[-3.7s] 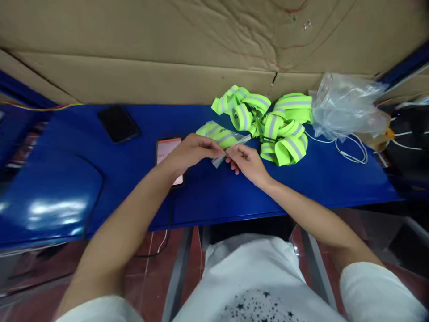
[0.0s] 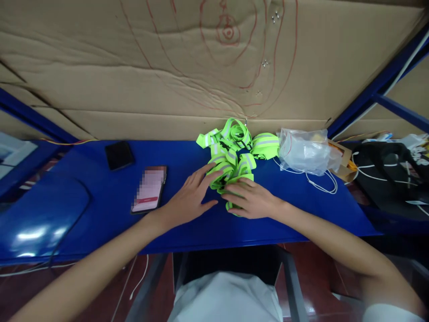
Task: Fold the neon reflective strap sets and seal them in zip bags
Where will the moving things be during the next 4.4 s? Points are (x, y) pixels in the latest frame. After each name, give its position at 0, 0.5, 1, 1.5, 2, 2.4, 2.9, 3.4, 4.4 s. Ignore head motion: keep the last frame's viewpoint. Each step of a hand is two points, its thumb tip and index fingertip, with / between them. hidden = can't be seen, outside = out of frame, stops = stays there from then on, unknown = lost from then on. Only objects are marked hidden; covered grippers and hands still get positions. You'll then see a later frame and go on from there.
neon reflective strap set with black buckle: (227, 172) (216, 162) (234, 197) (226, 210) (244, 225) (242, 225) (245, 222) (246, 220) (246, 225)
neon reflective strap set: (243, 179) (257, 172) (274, 176) stops
left hand: (218, 199)/(223, 173) (205, 174)/(207, 158) (224, 219)/(231, 210) (206, 187)/(199, 180) (223, 194)/(225, 183) (235, 194)/(232, 188) (224, 188)/(233, 188) (234, 197)/(228, 189) (234, 210)/(240, 199)
right hand: (230, 209)/(222, 197) (245, 193)/(254, 192) (237, 218)/(231, 192) (247, 221)/(239, 204) (245, 185)/(244, 189) (251, 175)/(234, 189) (243, 197)/(237, 189) (242, 203)/(239, 170) (245, 205)/(238, 188)

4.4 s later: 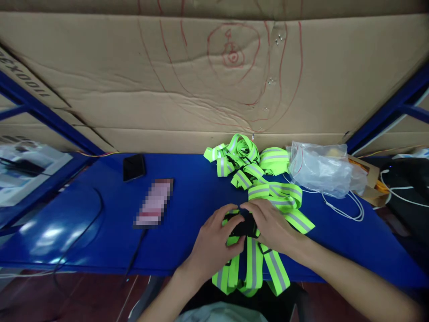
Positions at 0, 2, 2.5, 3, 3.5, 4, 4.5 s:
neon reflective strap set with black buckle: (248, 255) (228, 220) (224, 229) (216, 248) (227, 241) (227, 239) (232, 203)
right hand: (250, 227)/(242, 208) outside unknown

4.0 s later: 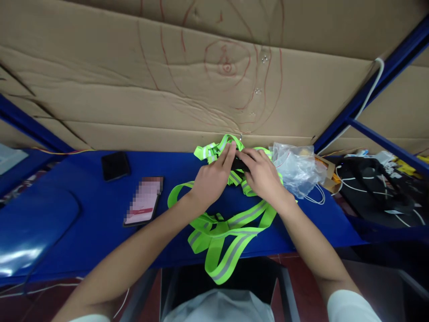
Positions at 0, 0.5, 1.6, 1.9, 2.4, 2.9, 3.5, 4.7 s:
neon reflective strap set with black buckle: (223, 224) (229, 191) (227, 200) (225, 197) (221, 214) (223, 210) (224, 197) (230, 183)
left hand: (218, 169)/(235, 144) (243, 153)/(239, 118) (242, 143)/(239, 131) (241, 155)/(237, 131) (235, 161)/(236, 156) (223, 145)/(224, 138) (220, 149)/(218, 131) unknown
right hand: (248, 170)/(234, 151) (252, 136)/(241, 113) (239, 128)/(242, 107) (231, 134)/(235, 117) (229, 155)/(230, 144) (231, 150)/(222, 144) (218, 145)/(218, 141) (228, 145)/(222, 139)

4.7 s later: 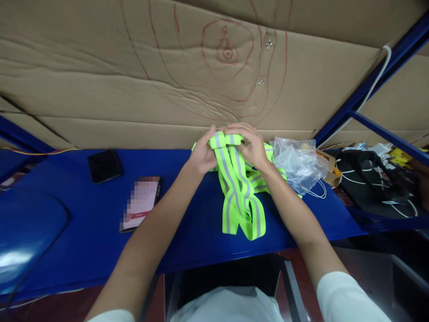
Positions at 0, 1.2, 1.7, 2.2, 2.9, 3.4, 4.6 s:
neon reflective strap set with black buckle: (235, 181) (228, 165) (228, 159) (232, 155) (232, 153) (224, 143) (220, 133)
right hand: (232, 141)/(225, 134) (227, 144)/(227, 133) (234, 140)/(228, 130) (232, 149)/(229, 137) (235, 148)/(224, 136) (225, 145)/(228, 125) (224, 149)/(219, 145)

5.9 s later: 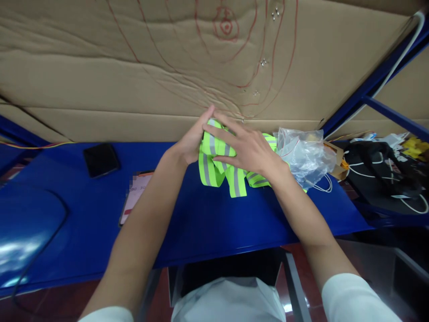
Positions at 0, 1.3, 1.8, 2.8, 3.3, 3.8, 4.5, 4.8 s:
neon reflective strap set with black buckle: (219, 154) (236, 143) (226, 143) (227, 153) (219, 145) (216, 140) (220, 142) (233, 144)
left hand: (217, 103)/(235, 126) (242, 140)/(245, 136) (230, 129)/(234, 126) (229, 165)/(235, 149) (217, 144)/(221, 139) (217, 110)/(227, 117) (228, 125)/(231, 122) (244, 132)/(240, 127)
right hand: (216, 158)/(204, 127) (232, 133)/(222, 115) (231, 141)/(219, 124) (226, 163)/(213, 138) (220, 151)/(208, 131) (227, 139)/(209, 128) (217, 141)/(216, 116) (232, 154)/(231, 127)

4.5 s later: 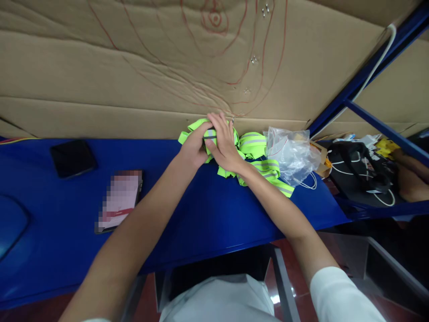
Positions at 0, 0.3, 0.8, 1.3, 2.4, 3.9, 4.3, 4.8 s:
neon reflective strap set with black buckle: (210, 140) (224, 143) (220, 166) (218, 180) (208, 180) (198, 174) (197, 173) (206, 172)
clear zip bag: hidden hidden (285, 146) (241, 145) (231, 147) (219, 142) (224, 147) (225, 153)
left hand: (219, 123)/(222, 120) (235, 131)/(231, 126) (231, 162)/(223, 151) (226, 183)/(221, 168) (220, 183)/(207, 162) (205, 168)/(198, 159) (201, 166)/(197, 160) (215, 176)/(203, 160)
right hand: (208, 139)/(206, 114) (222, 153)/(221, 125) (280, 145)/(280, 138) (234, 165)/(229, 161) (225, 168)/(224, 165) (223, 173)/(228, 181) (219, 179)/(226, 189) (219, 186)/(229, 192)

